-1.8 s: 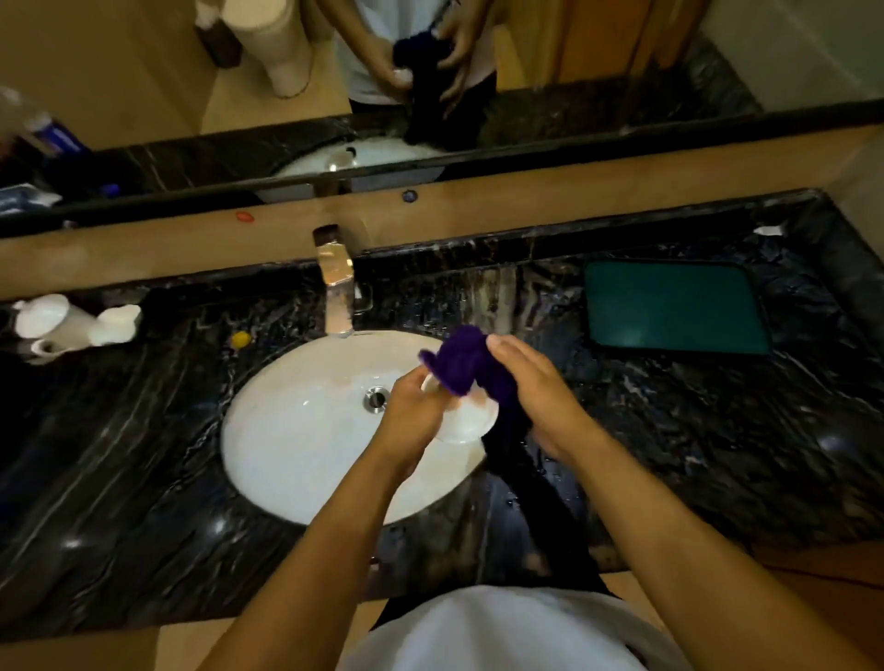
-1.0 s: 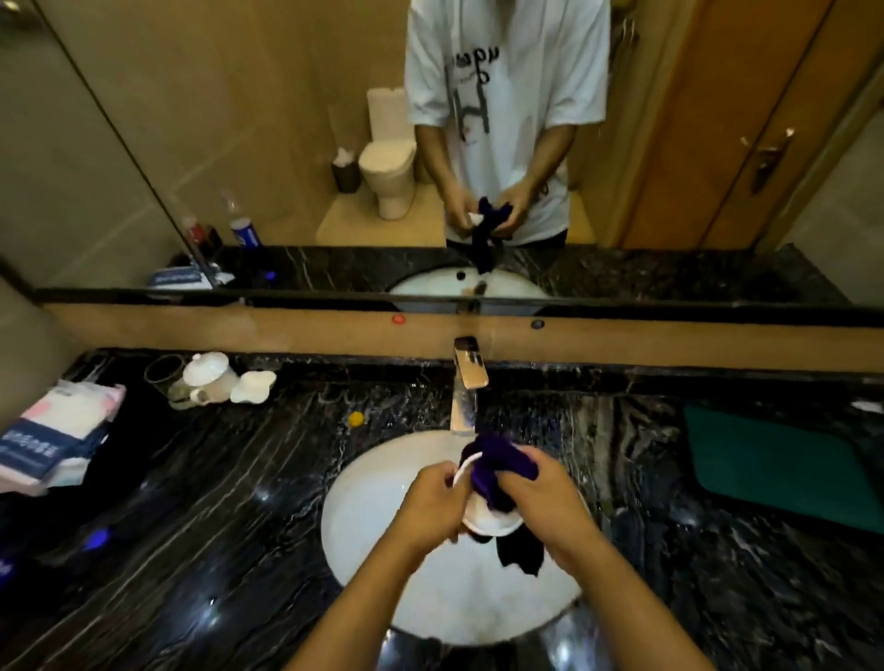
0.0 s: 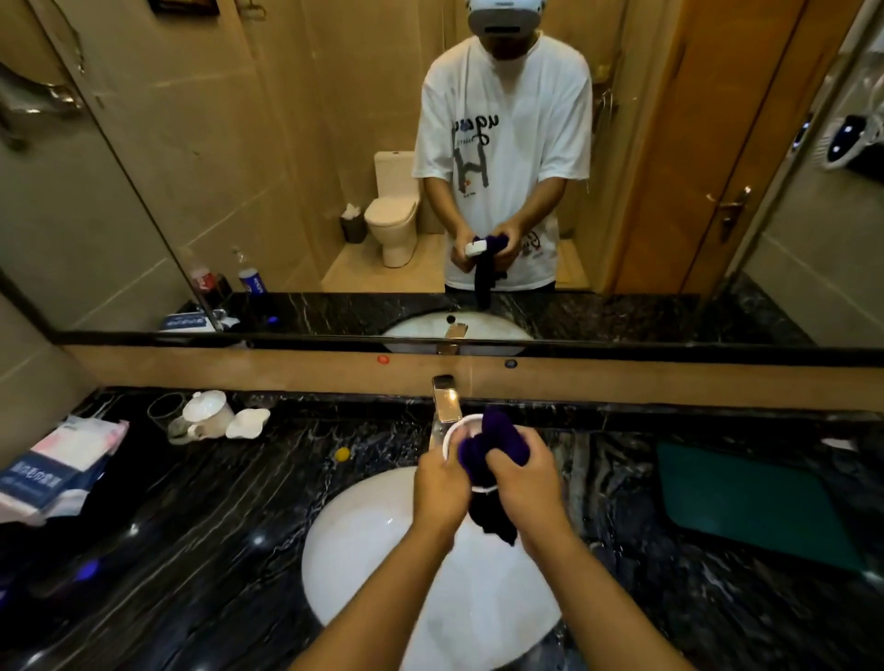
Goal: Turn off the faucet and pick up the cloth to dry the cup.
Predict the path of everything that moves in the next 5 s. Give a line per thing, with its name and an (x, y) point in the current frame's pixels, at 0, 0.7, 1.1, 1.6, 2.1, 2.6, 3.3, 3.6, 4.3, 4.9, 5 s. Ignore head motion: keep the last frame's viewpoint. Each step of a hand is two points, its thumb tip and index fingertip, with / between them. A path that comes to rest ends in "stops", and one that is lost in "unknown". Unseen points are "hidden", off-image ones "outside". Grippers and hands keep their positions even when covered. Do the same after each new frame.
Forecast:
small white ceramic cup: (474, 451) (479, 455) (489, 462) (491, 471) (497, 468) (491, 470) (473, 439) (461, 449) (481, 484) (480, 501) (480, 501)
purple cloth: (493, 457) (504, 462) (506, 469) (508, 481) (519, 478) (507, 476) (497, 467) (487, 472) (497, 471) (504, 549) (496, 537)
left hand: (464, 437)/(476, 445) (464, 450)/(483, 470) (479, 428)/(486, 460) (486, 434)/(474, 469) (492, 436)/(480, 465) (487, 437)/(479, 475) (465, 434)/(474, 442) (455, 447)/(459, 452) (463, 435)/(492, 441) (490, 460)/(508, 475) (486, 458)/(508, 477)
right hand: (486, 460)/(489, 434) (488, 476)/(498, 457) (500, 465)/(501, 444) (508, 476)/(498, 463) (513, 469)/(508, 462) (509, 471)/(502, 454) (487, 468)/(489, 455) (482, 478)/(489, 458) (488, 471)/(486, 482) (493, 537)/(499, 540) (492, 531)/(500, 530)

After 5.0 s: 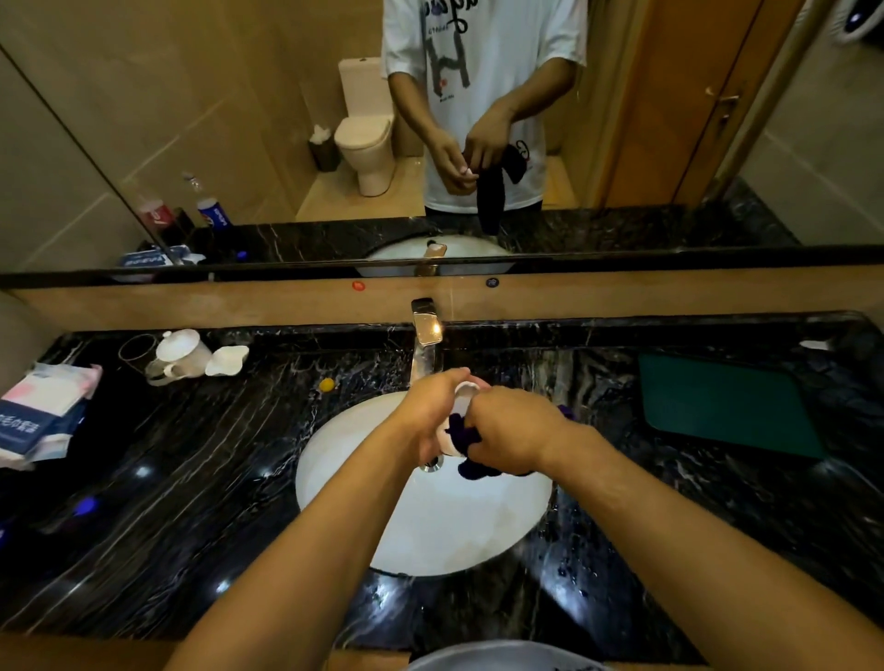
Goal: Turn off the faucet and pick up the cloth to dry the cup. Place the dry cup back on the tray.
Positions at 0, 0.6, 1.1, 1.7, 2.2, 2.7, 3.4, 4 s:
small white ceramic cup: (460, 415) (462, 388) (467, 403) (453, 388) (476, 389) (500, 414) (619, 397) (683, 379)
purple cloth: (477, 447) (480, 439) (481, 413) (531, 386) (508, 392) (519, 393) (686, 408) (766, 378)
left hand: (466, 373)/(487, 391) (461, 351)/(484, 370) (469, 355)/(490, 377) (453, 374)/(457, 366) (472, 373)/(481, 362) (501, 397)/(513, 381) (615, 394)/(619, 383) (685, 381)/(675, 370)
right hand: (472, 442)/(480, 441) (463, 413)/(462, 419) (474, 415)/(476, 423) (536, 361)/(522, 350) (486, 389)/(485, 373) (507, 398)/(507, 380) (726, 389)/(725, 382) (770, 366)/(791, 360)

